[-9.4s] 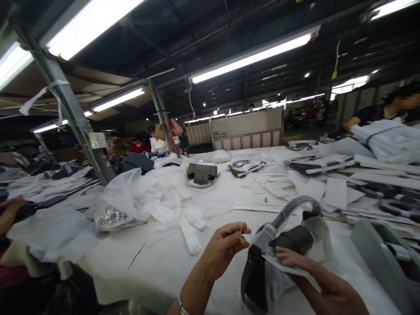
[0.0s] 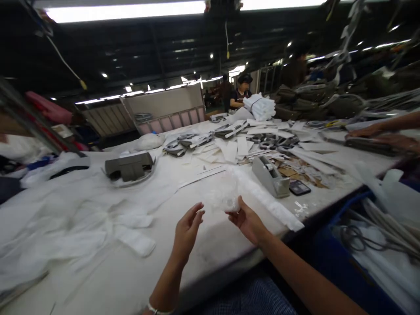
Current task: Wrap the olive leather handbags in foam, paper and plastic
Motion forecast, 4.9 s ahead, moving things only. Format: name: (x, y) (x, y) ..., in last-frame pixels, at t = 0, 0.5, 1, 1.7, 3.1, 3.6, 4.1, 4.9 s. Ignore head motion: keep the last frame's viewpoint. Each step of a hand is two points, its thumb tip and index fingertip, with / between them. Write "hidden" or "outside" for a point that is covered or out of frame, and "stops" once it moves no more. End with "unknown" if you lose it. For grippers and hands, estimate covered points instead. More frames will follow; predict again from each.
clear plastic bag of tape rolls: (222, 197) (231, 223) (235, 229) (238, 234) (235, 228) hidden hidden (211, 205)
left hand: (200, 213)/(201, 205) (231, 242)/(232, 243) (223, 224)/(218, 211) (237, 222)/(242, 221) (237, 231)/(233, 222) unknown
right hand: (238, 197)/(230, 200) (252, 218)/(245, 211) (255, 225)/(251, 213) (238, 226)/(235, 210) unknown

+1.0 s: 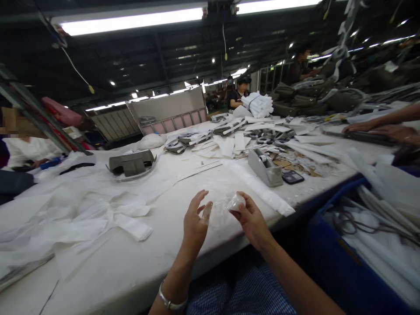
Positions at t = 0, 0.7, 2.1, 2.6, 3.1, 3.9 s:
clear plastic bag of tape rolls: (223, 208) (227, 216) (224, 209) hidden hidden (205, 192)
left hand: (211, 203)/(208, 194) (227, 204)/(231, 203) (224, 210)/(224, 205) unknown
right hand: (241, 203)/(239, 195) (227, 208)/(226, 195) unknown

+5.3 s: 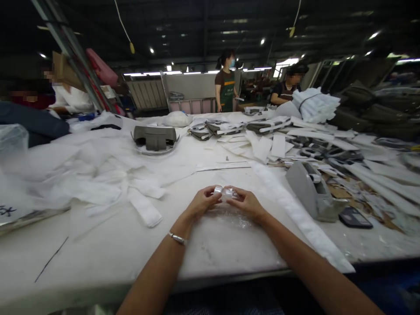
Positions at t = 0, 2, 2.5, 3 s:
right hand: (227, 202)/(223, 190) (223, 201)/(223, 193) (228, 191)/(220, 185) (224, 193)/(226, 181)

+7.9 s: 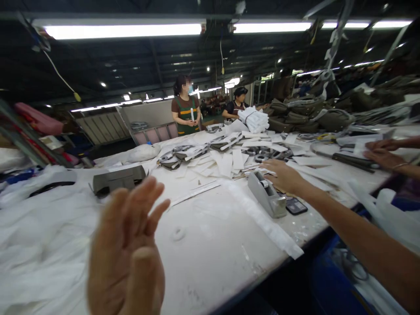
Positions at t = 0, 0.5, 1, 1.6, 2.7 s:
black tape dispenser spindle: (264, 184) (264, 173) (247, 194) (220, 229) (222, 238)
empty white tape core: (264, 184) (264, 173) (247, 194) (218, 228) (210, 238)
left hand: (162, 232)/(140, 193) (200, 232)/(197, 221) (230, 223)/(225, 209) (221, 236)/(221, 222) (210, 238)/(212, 229)
right hand: (266, 176)/(261, 166) (264, 175)/(260, 170) (252, 193)/(239, 191) (225, 229)/(219, 222) (223, 239)/(219, 234)

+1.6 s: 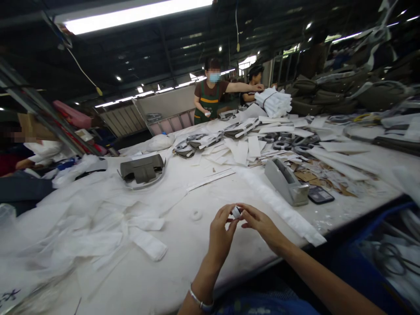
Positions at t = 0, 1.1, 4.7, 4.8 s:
black tape dispenser spindle: (236, 213) (238, 221) (239, 208) (238, 207)
empty white tape core: (235, 212) (226, 220) hidden hidden
left hand: (238, 219)/(238, 206) (227, 221)/(228, 213) outside outside/(161, 304)
right hand: (242, 212)/(236, 206) (240, 222)/(235, 218) (237, 212)/(235, 205) (237, 213)/(235, 203)

